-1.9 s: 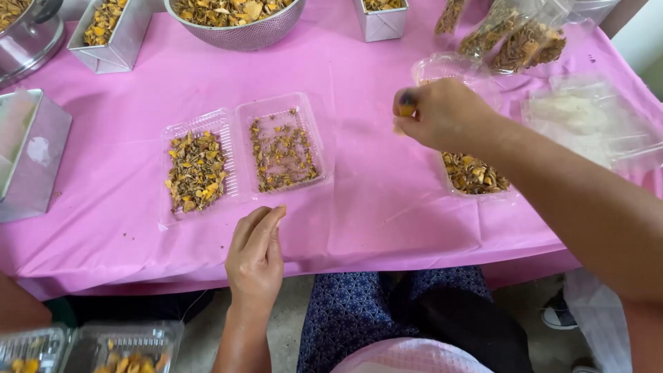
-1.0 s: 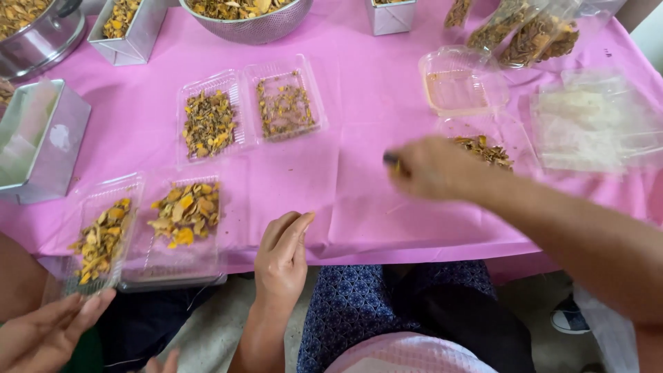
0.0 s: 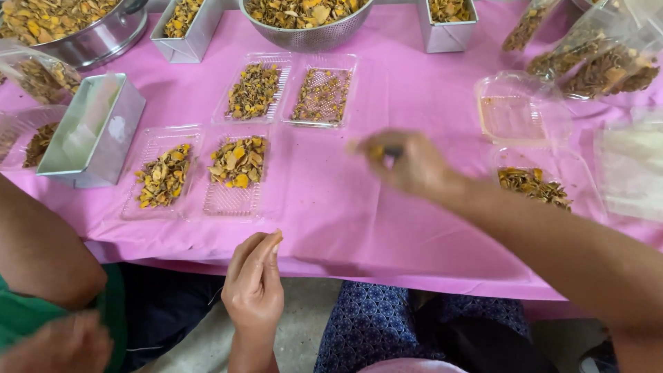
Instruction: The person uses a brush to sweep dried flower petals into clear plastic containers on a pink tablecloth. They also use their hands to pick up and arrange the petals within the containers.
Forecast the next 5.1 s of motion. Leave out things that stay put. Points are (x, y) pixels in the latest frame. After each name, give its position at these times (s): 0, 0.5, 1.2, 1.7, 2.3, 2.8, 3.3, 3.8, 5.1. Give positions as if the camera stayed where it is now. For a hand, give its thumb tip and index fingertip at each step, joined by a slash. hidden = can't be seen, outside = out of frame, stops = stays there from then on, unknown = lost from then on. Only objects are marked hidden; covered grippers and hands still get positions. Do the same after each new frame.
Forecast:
yellow-handled paintbrush: (377, 152) (351, 204) (326, 287) (363, 132) (439, 187) (484, 260) (585, 268) outside outside
open rectangular clear clamshell tray with small dried petals: (289, 91) (289, 91) (289, 91) (289, 90) (368, 125) (380, 181) stops
square clear clamshell container with dried petals and empty lid: (530, 148) (530, 148) (530, 148) (530, 148) (530, 148) (530, 148) (522, 149) (534, 133) (534, 133)
left hand: (272, 248)/(277, 235) (264, 241)/(268, 229) (257, 240)/(258, 231) (272, 236)/(278, 223) (302, 233)/(309, 220) (337, 233)/(345, 220) (374, 229)/(384, 218) (381, 227)/(392, 214) (401, 230)/(414, 218)
right hand: (371, 154)/(362, 155) (353, 217)/(341, 209) (317, 299)/(300, 291) (348, 132)/(334, 125) (437, 194)/(400, 158) (473, 256)/(442, 227) (572, 260)/(536, 223) outside outside/(648, 212)

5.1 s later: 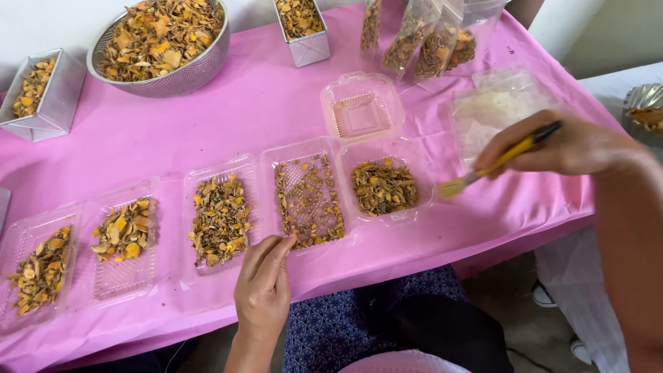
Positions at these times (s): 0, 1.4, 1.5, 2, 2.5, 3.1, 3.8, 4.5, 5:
yellow-handled paintbrush: (500, 160) (397, 243) (430, 226) (438, 111) (347, 110) (438, 37) (413, 59) (403, 89) (412, 98)
small dried petal piece: hidden (288, 162) (288, 162) (299, 149) (283, 148) (354, 147) hidden hidden hidden
left hand: (284, 252)/(291, 238) (278, 180)/(278, 162) (283, 178)/(284, 158) (294, 156)/(290, 135) (279, 152)/(273, 135) (356, 154)/(354, 134) (279, 187)/(275, 197) (283, 205)/(289, 199) (277, 193)/(306, 164)
right hand: (507, 168)/(481, 170) (374, 254)/(349, 224) (392, 226)/(381, 204) (415, 103)/(400, 106) (332, 102)/(327, 108) (433, 17)/(427, 38) (403, 41)/(400, 61) (387, 77)/(391, 86) (395, 87)/(394, 97)

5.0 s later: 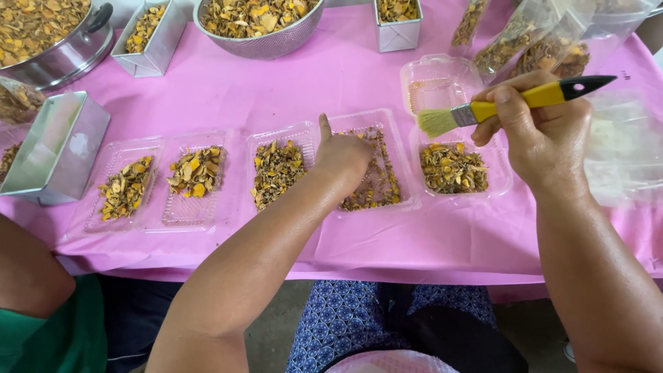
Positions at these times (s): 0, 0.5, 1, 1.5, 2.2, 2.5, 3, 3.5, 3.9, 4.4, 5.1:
yellow-handled paintbrush: (514, 103) (437, 86) (420, 104) (418, 118) (416, 118) (406, 128) (526, 60) (502, 68) (494, 76) (488, 85) (482, 90)
small dried petal piece: hidden (349, 143) (350, 131) (342, 134) (342, 134) (347, 141) (434, 149) hidden hidden hidden hidden
left hand: (338, 170)/(370, 149) (349, 151)/(354, 138) (357, 139)/(350, 124) (347, 141)/(345, 131) (349, 142)/(346, 132) (347, 148)/(347, 138) (435, 157)/(438, 144) (421, 162)/(422, 159) (389, 215)/(388, 201) (390, 210)/(385, 208) (382, 201)/(377, 209)
right hand: (499, 88)/(492, 97) (436, 70)/(427, 78) (416, 93)/(405, 96) (415, 102)/(406, 112) (413, 104)/(406, 111) (400, 113)/(393, 122) (528, 38)/(511, 54) (498, 48)/(485, 64) (490, 57)/(481, 73) (482, 68)/(473, 83) (474, 72)/(465, 88)

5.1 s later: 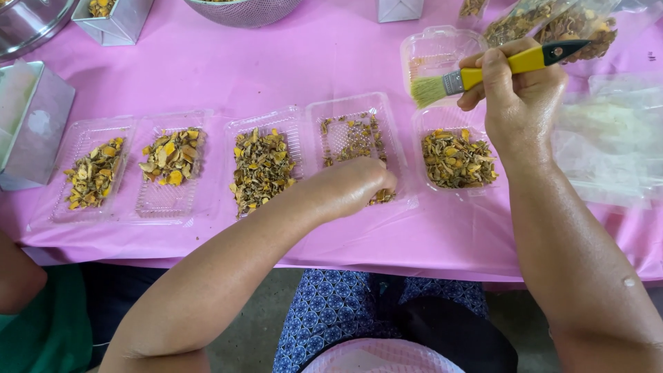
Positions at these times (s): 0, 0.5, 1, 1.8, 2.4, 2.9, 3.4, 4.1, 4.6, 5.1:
yellow-handled paintbrush: (499, 70) (495, 73) (492, 75) (426, 116) (418, 118) (441, 108) (536, 51) (536, 65) (522, 63) (507, 71)
left hand: (378, 194)/(372, 204) (374, 211)/(399, 201) (356, 209)/(362, 197) (341, 142)/(339, 135) (341, 138)/(340, 131) (341, 143)/(340, 135) (372, 136)/(373, 129) (376, 141)/(426, 141) (339, 212)/(372, 170) (325, 189)/(352, 192)
right hand: (491, 48)/(479, 68) (487, 52)/(474, 72) (484, 56)/(474, 72) (423, 98)/(417, 111) (414, 103)/(409, 115) (440, 92)/(427, 100) (539, 22)/(517, 51) (531, 43)/(520, 58) (516, 47)/(513, 57) (499, 54)/(490, 72)

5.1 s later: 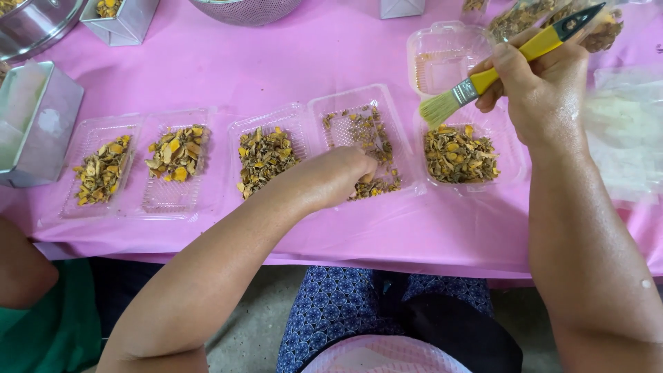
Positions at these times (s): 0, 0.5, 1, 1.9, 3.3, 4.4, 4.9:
yellow-handled paintbrush: (509, 64) (499, 68) (495, 69) (489, 71) (437, 106) (435, 104) (488, 71)
left hand: (327, 185)/(354, 188) (340, 195)/(355, 198) (348, 200)/(393, 208) (350, 232)/(351, 232) (350, 130)/(350, 122) (349, 128)/(353, 118) (359, 128)/(360, 117)
right hand: (500, 47)/(491, 66) (490, 52)/(481, 70) (486, 54)/(478, 72) (480, 56)/(468, 80) (433, 88)/(431, 102) (429, 90)/(423, 101) (484, 53)/(473, 69)

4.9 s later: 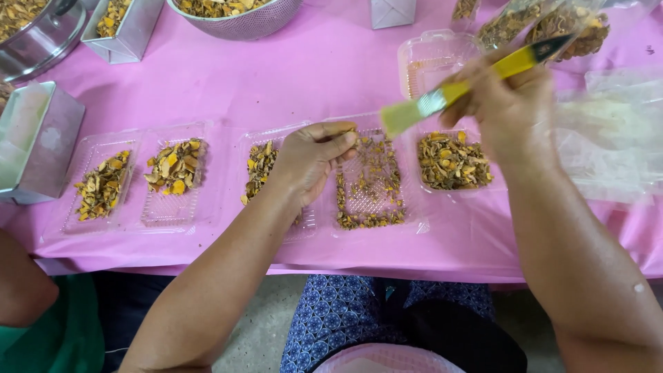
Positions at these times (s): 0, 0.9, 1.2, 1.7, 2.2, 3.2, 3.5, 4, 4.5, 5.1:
yellow-handled paintbrush: (477, 81) (532, 53) (538, 49) (526, 52) (519, 57) (516, 60) (516, 57) (514, 62) (425, 123) (434, 117)
left hand: (353, 139)/(354, 128) (448, 137)/(444, 148) (424, 153)/(422, 163) (405, 193)/(394, 181) (369, 176)/(388, 181) (360, 182)/(375, 186) (369, 186)/(381, 188) (373, 168)/(383, 165) (354, 163)/(357, 149) (339, 157)/(342, 145)
right hand: (472, 63)/(461, 79) (528, 29)/(520, 53) (534, 28)/(520, 52) (524, 30)/(512, 53) (517, 33)/(505, 54) (513, 38)/(504, 56) (516, 33)/(505, 53) (508, 40)/(504, 59) (412, 113)/(408, 118) (425, 109)/(418, 110)

